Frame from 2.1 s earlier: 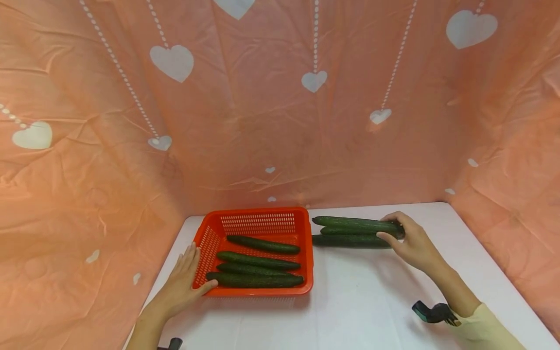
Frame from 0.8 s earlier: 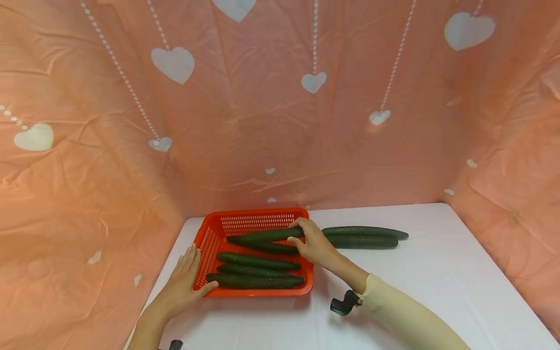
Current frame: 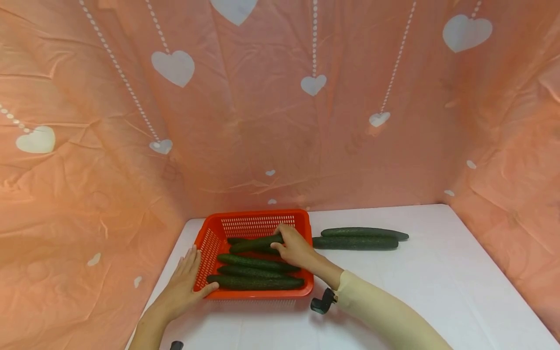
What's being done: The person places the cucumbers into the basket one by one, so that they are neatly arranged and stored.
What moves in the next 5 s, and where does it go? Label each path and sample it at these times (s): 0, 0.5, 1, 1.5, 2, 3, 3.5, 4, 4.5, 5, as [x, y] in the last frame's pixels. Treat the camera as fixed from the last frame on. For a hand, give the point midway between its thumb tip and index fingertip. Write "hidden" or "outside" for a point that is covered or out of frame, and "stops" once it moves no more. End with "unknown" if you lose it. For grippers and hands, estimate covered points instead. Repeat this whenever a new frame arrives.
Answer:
thick dark green cucumber: [355, 243] [355, 243] [355, 243] [355, 243] [355, 241] [364, 245] [374, 240] [376, 229] [352, 226] [320, 231]
right hand: [268, 241] [268, 236] [309, 226] [350, 232] [368, 241] [384, 248] [394, 248] [398, 238] [375, 232] [342, 235]

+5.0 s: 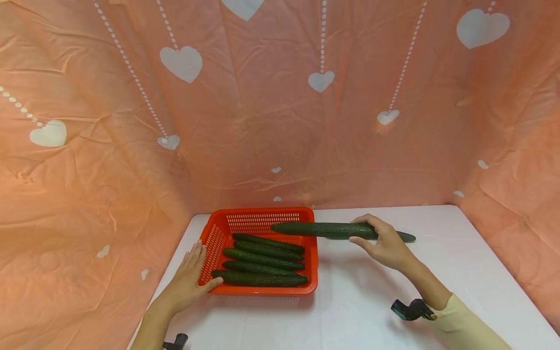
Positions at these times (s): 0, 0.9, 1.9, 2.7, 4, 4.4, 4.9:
thick dark green cucumber: [325, 229] [272, 247] [253, 262] [260, 261] stops
slender dark green cucumber: [404, 237] [404, 237] [404, 237] [404, 237] [404, 237] [404, 237] [371, 235]
right hand: [347, 234] [294, 248] [270, 258] [289, 242] [374, 235] [388, 232] [389, 239]

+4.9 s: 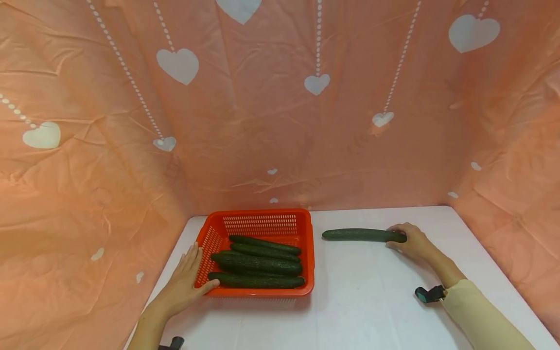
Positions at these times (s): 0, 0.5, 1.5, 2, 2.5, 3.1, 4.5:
slender dark green cucumber: [365, 234] [364, 236] [363, 225] [361, 213] [330, 213] [290, 224] [257, 244]
right hand: [385, 240] [384, 242] [385, 231] [383, 219] [352, 219] [309, 228] [271, 243]

